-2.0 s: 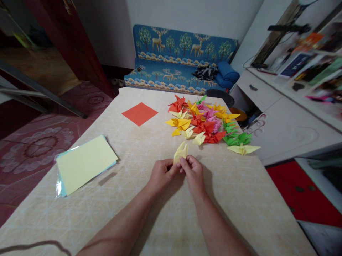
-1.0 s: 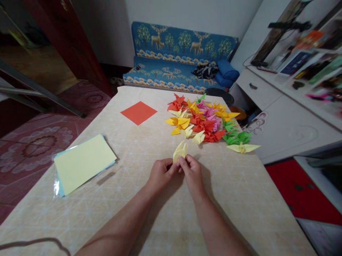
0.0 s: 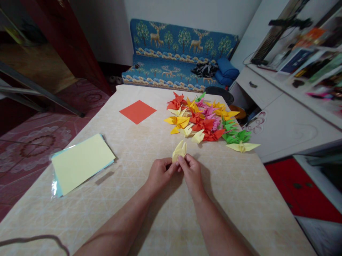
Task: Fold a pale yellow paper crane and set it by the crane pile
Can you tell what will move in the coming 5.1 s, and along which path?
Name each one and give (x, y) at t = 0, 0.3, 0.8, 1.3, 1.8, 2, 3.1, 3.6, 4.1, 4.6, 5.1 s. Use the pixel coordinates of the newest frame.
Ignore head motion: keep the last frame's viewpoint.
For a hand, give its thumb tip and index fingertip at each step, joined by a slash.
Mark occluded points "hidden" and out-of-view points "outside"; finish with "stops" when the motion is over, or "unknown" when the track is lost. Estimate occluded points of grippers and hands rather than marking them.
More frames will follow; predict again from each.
pale yellow paper crane: (180, 151) (179, 151) (180, 151) (179, 151) (180, 151) (180, 151) (180, 151) (181, 152) (176, 155) (174, 157) (174, 164)
left hand: (180, 162)/(179, 173) (180, 163)/(178, 173) (179, 163)/(178, 172) (179, 163)/(178, 172) (179, 163)/(178, 173) (179, 163)/(178, 172) (180, 163)/(178, 172) (181, 162)/(176, 170) (177, 160)/(173, 165) stops

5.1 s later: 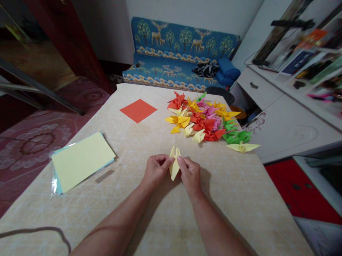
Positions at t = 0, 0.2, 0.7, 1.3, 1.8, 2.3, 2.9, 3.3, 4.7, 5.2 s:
pale yellow paper crane: (174, 163) (173, 164) (180, 153) (178, 154) (178, 159) (176, 158) (174, 156) (174, 156) (175, 157) (179, 159)
right hand: (179, 159)/(181, 170) (178, 159)/(180, 171) (180, 158)/(182, 165) (180, 158)/(178, 165) (184, 156)/(184, 160) (185, 156)/(183, 157) (184, 158)/(182, 157) (186, 159)/(184, 159) (184, 157)/(182, 156) (186, 156)/(184, 160)

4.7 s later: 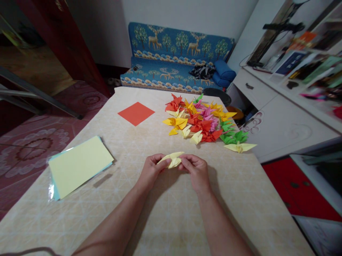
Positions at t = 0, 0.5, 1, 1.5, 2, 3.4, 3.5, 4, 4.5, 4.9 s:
left hand: (171, 159)/(169, 166) (176, 164)/(175, 169) (174, 159)/(176, 156) (174, 160)/(169, 159) (174, 160)/(170, 162) (167, 158)/(167, 158) (166, 159)/(167, 157) (165, 158)/(168, 158) (166, 160)/(169, 160) (162, 153)/(164, 151)
right hand: (182, 159)/(180, 157) (184, 157)/(182, 162) (177, 159)/(176, 155) (176, 160)/(172, 160) (177, 160)/(176, 159) (183, 159)/(183, 157) (184, 159)/(182, 157) (184, 160)/(179, 158) (185, 162)/(180, 161) (188, 159)/(188, 153)

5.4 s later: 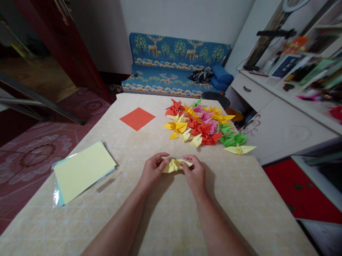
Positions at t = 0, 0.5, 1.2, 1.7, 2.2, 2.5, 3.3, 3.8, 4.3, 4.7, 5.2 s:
pale yellow paper crane: (175, 165) (175, 165) (176, 163) (173, 160) (174, 161) (174, 160) (174, 157) (162, 146) (162, 146) (164, 152) (164, 150)
left hand: (170, 160)/(170, 156) (170, 160)/(170, 155) (170, 163)/(170, 156) (168, 160)/(167, 151) (169, 160)/(168, 153) (169, 160)/(169, 153) (163, 160)/(163, 152) (149, 152)/(152, 154) (156, 153)/(159, 149) (152, 163)/(157, 161) (160, 157)/(159, 147)
right hand: (184, 162)/(184, 157) (180, 163)/(178, 165) (181, 163)/(180, 163) (182, 161)/(179, 165) (185, 159)/(184, 165) (185, 163)/(184, 163) (185, 162)/(186, 162) (184, 158)/(182, 159) (172, 160)/(169, 150) (181, 168)/(175, 164) (167, 171)/(164, 160)

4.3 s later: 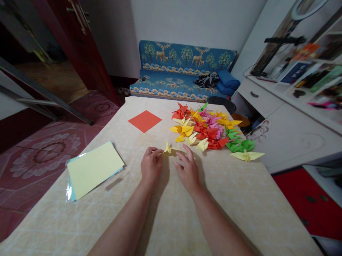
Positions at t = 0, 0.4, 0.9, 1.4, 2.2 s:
pale yellow paper crane: (168, 149) (170, 154) (170, 153) (171, 138) (168, 136)
left hand: (162, 156)/(165, 151) (158, 165)/(163, 164) (166, 159)/(165, 150) (165, 141)/(168, 135) (163, 152)/(160, 142)
right hand: (178, 163)/(175, 153) (187, 172)/(180, 167) (173, 174)/(169, 162) (169, 156)/(170, 145) (172, 153)/(171, 149)

